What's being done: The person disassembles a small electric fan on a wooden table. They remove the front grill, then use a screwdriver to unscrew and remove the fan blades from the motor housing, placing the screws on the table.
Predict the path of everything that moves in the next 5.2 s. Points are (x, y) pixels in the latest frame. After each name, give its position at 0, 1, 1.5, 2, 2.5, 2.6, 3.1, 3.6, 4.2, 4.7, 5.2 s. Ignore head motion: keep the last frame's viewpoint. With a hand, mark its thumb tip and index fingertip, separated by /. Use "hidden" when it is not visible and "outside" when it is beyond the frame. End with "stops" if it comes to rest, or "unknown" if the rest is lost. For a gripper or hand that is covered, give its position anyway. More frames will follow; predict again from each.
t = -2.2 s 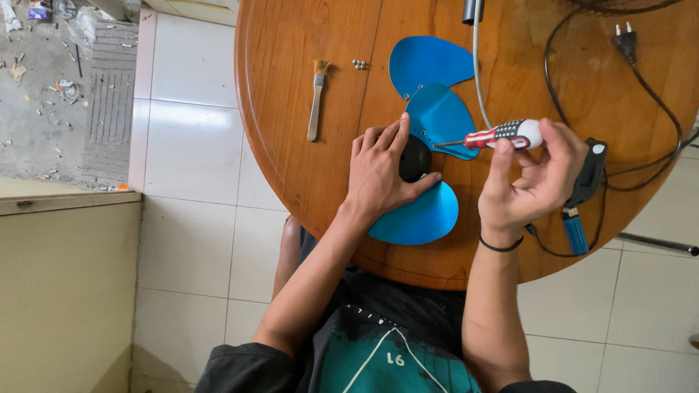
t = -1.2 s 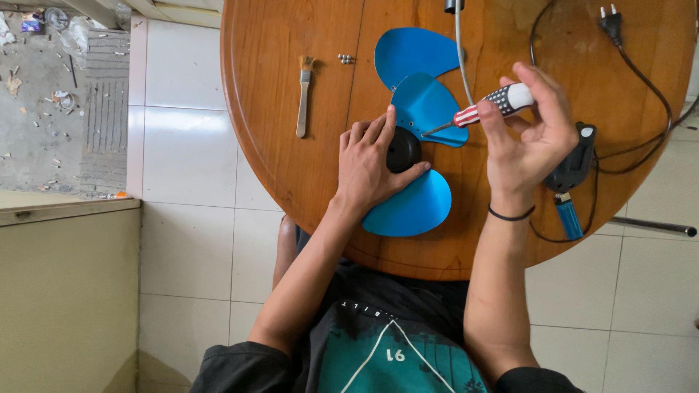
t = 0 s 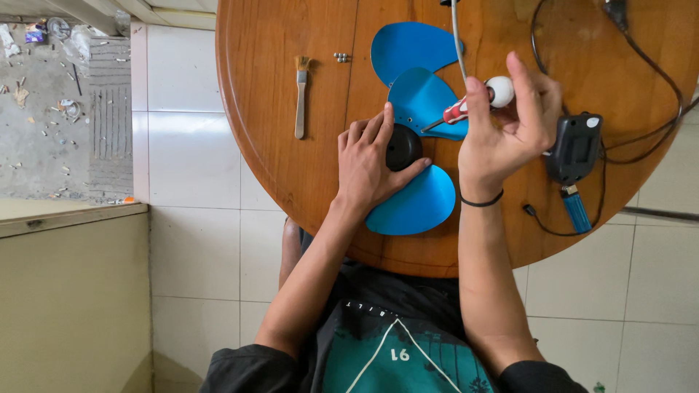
flag-patterned screwdriver: (470, 105) (459, 108) (467, 125) (490, 109) (488, 90) (496, 102) (485, 104) (480, 102) (483, 96) (484, 97) (485, 106)
right hand: (472, 82)/(508, 64) (502, 81)/(480, 86) (481, 106)/(485, 112) (508, 86)/(549, 62) (547, 69)/(526, 58) (553, 73)/(532, 68) (511, 99)/(535, 61) (495, 97)/(533, 64) (501, 95)/(552, 57) (495, 95)/(536, 69) (494, 96)/(537, 82)

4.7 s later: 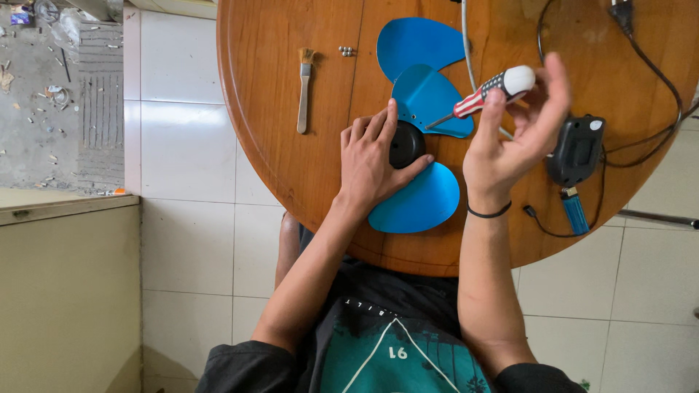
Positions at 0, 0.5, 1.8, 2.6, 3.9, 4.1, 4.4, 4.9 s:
flag-patterned screwdriver: (485, 96) (486, 105) (495, 118) (510, 123) (452, 109) (454, 110) (456, 114) (462, 118)
black fan hub with blue blade: (406, 147) (406, 146) (396, 155) (393, 156) (393, 150) stops
small silver screw: (427, 127) (427, 127) (425, 130) (434, 130) (357, 62) (360, 64) (360, 67) hidden
left hand: (430, 161)/(389, 100) (429, 162)/(389, 100) (424, 136)/(422, 126) (424, 134)/(420, 134) (355, 75)/(356, 64) (357, 76)/(359, 75) (357, 78)/(357, 63) (361, 78)/(347, 40)
right hand: (497, 94)/(537, 69) (495, 95)/(539, 82) (505, 124)/(554, 102) (529, 130)/(569, 109) (474, 112)/(509, 91) (475, 117)/(510, 96) (479, 121)/(512, 99) (490, 124)/(524, 105)

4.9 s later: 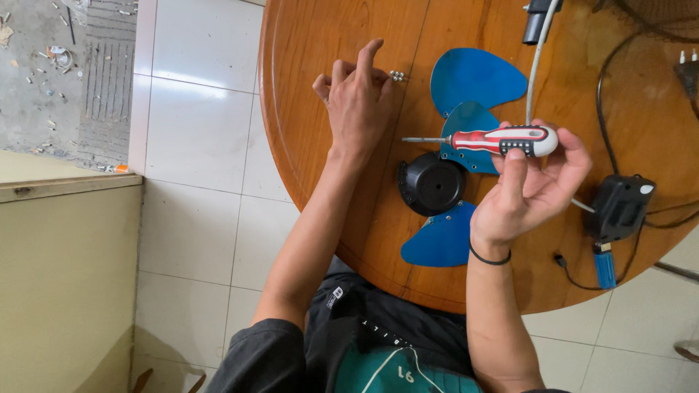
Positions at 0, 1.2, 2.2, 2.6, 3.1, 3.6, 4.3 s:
flag-patterned screwdriver: (489, 141) (559, 160) (536, 165) (527, 164) (527, 164) (534, 162) (516, 160)
blue fan blade: (472, 127) (456, 101) (467, 75) (469, 73) (456, 71) stops
left hand: (386, 81)/(377, 42) (411, 91)/(405, 91) (431, 107)/(456, 35) (442, 99)/(468, 32) (432, 103)/(435, 43) (408, 194)/(408, 127) (437, 187)/(430, 140)
right hand: (517, 151)/(556, 137) (593, 172)/(648, 164) (564, 179)/(612, 171) (554, 175)/(599, 170) (552, 176)/(605, 162) (561, 172)/(607, 159) (530, 166)/(574, 163)

